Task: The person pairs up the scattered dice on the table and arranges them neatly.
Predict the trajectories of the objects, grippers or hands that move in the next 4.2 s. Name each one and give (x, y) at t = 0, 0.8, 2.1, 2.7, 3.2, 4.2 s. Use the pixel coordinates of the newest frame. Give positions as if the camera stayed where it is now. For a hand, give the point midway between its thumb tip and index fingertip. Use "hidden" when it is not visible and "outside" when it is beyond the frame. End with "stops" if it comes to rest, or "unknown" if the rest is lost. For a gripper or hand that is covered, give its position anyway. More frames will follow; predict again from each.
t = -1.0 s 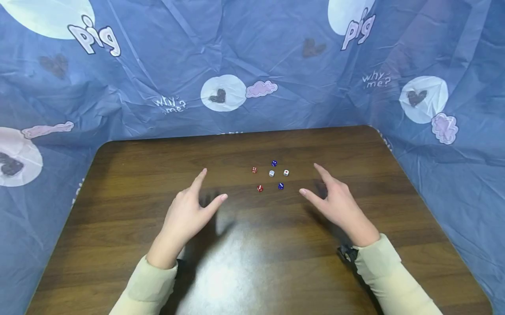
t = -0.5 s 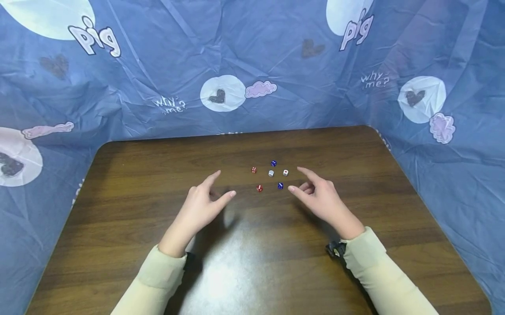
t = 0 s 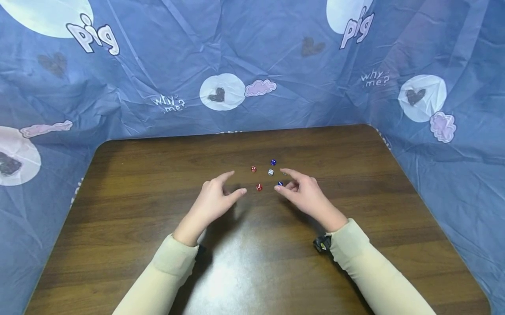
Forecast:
red die: (260, 187) (260, 187) (259, 187) (255, 200) (253, 211) (251, 210)
left hand: (239, 180) (253, 182) (257, 188) (253, 200) (250, 210) (250, 210)
right hand: (274, 177) (265, 182) (265, 186) (260, 195) (252, 209) (250, 208)

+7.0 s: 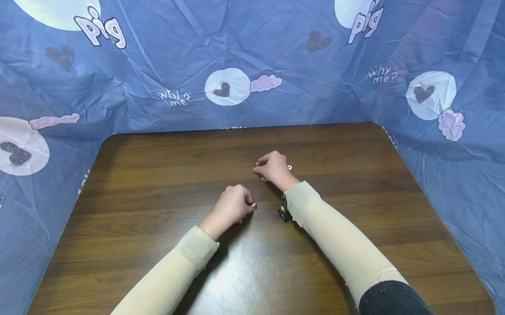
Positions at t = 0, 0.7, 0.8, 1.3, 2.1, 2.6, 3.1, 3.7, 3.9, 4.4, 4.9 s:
red die: (257, 164) (258, 164) (258, 164) (258, 172) (260, 198) (258, 204) stops
left hand: (251, 207) (251, 207) (251, 207) (251, 207) (251, 206) (251, 207) (251, 206) (252, 206) (252, 207) (251, 201) (258, 179)
right hand: (252, 165) (253, 166) (253, 166) (254, 174) (256, 199) (254, 205) stops

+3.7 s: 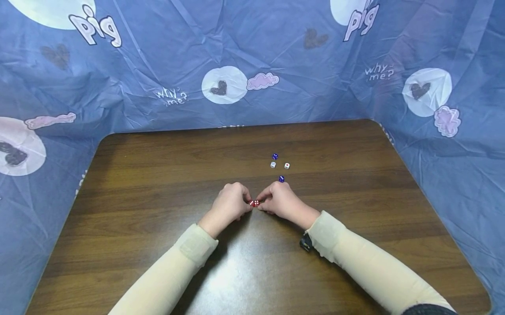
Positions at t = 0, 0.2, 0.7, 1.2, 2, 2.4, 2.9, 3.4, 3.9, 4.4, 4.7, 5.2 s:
white die: (273, 164) (273, 164) (273, 164) (273, 164) (273, 164) (274, 164) (273, 164) (271, 165) (264, 169) (255, 175) (249, 182) (250, 192)
left hand: (250, 204) (250, 205) (249, 199) (255, 177) (269, 164) (271, 165) (272, 166) (268, 168) (263, 171) (253, 176) (249, 184) (249, 193)

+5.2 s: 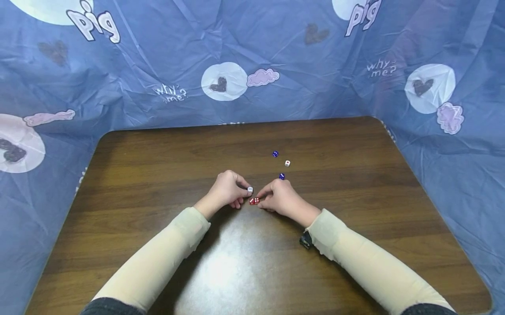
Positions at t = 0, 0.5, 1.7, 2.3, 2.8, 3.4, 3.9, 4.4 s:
right hand: (254, 200) (254, 200) (259, 195) (281, 164) stops

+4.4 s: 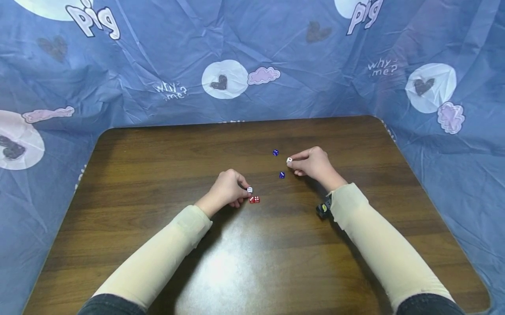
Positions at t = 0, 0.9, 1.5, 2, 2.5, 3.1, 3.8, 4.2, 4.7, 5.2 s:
white die: (290, 160) (264, 179) (256, 187) stops
left hand: (249, 192) (249, 192) (249, 192) (249, 192) (250, 192) (249, 192) (246, 191) (244, 182) (258, 162) (267, 154)
right hand: (284, 162) (261, 181) (253, 188) stops

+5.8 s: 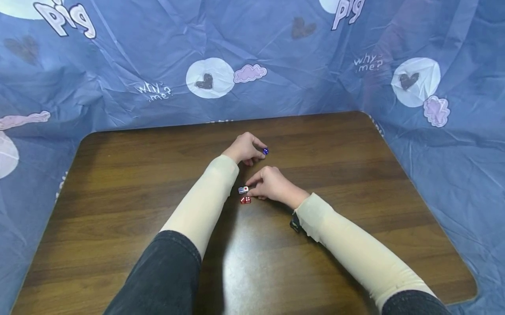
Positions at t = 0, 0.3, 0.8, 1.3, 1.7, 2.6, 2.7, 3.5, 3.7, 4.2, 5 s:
blue die: (266, 151) (266, 151) (263, 152) (257, 151) (251, 152) (238, 165) (237, 167) (237, 180) stops
left hand: (263, 153) (263, 153) (261, 154) (256, 154) (250, 155) (238, 167) (237, 169) (237, 181) stops

